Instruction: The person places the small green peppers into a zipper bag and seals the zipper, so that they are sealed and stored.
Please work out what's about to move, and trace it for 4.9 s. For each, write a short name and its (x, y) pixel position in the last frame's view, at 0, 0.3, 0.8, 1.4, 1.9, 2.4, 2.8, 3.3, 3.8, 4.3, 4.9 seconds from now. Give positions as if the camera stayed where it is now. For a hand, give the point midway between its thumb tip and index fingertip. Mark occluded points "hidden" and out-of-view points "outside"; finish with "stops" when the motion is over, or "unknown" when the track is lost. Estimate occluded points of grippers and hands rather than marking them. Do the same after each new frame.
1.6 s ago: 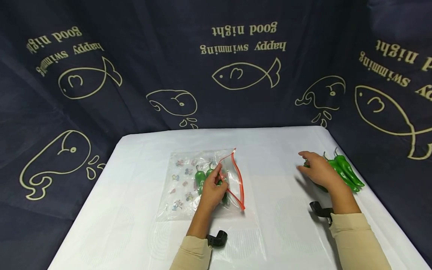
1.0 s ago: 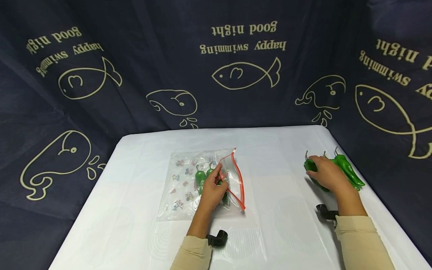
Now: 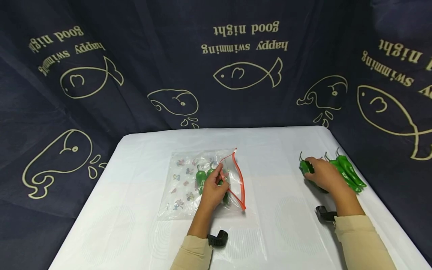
small green pepper: (311, 173) (304, 171) (289, 172) (270, 177) (250, 177) (241, 178) (237, 180) (234, 181) (234, 181) (228, 185) (225, 193)
right hand: (308, 168) (302, 165) (287, 165) (268, 169) (251, 169) (242, 169) (239, 172) (235, 175) (234, 173) (232, 177) (234, 177)

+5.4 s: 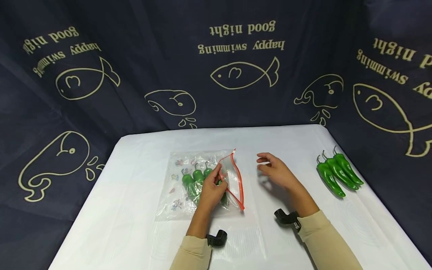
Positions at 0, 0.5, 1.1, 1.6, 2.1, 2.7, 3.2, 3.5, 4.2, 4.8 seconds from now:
small green pepper: (329, 179) (329, 179) (329, 179) (328, 178) (327, 178) (319, 174) (307, 172) (296, 173) (268, 170) (242, 171)
right hand: (258, 162) (293, 159) (321, 165) (323, 169) (325, 169) (319, 166) (306, 164) (296, 164) (269, 160) (245, 162)

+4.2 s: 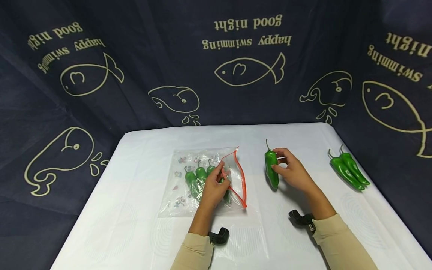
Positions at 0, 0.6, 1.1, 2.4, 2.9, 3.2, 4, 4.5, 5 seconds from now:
small green pepper: (272, 169) (246, 170) (238, 177) (236, 181) (235, 181) (233, 182) (227, 193) stops
right hand: (273, 159) (248, 161) (239, 168) (238, 175) (237, 174) (237, 174) (238, 174) (252, 165) (278, 161)

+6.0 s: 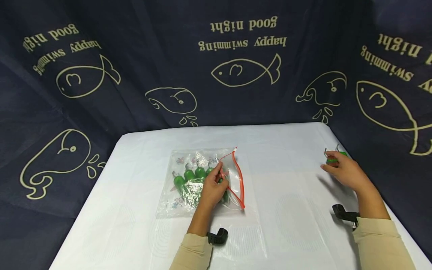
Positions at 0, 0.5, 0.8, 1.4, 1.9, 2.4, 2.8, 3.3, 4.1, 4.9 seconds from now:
small green pepper: (340, 170) (340, 170) (339, 169) (337, 169) (333, 169) (323, 169) (308, 169) (293, 168) (259, 168) (236, 175)
right hand: (326, 160) (334, 162) (336, 161) (335, 164) (333, 162) (322, 159) (309, 159) (295, 158) (261, 158) (237, 165)

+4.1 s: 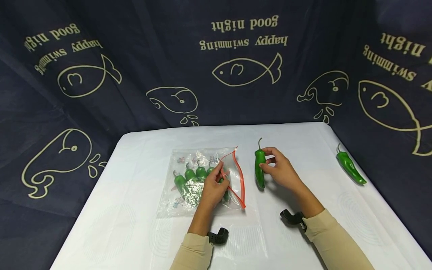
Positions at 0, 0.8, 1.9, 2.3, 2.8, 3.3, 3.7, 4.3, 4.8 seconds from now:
small green pepper: (260, 168) (237, 175) (234, 180) (234, 181) (229, 186) (226, 192) stops
right hand: (262, 158) (238, 165) (235, 171) (236, 170) (234, 173) (235, 175) (247, 170) (290, 156) (327, 153)

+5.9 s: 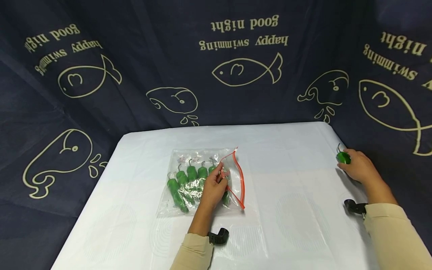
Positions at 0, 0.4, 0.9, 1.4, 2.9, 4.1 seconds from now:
small green pepper: (348, 164) (346, 165) (332, 165) (307, 168) (236, 178) (233, 181)
right hand: (346, 158) (347, 158) (332, 155) (309, 157) (237, 170) (234, 172)

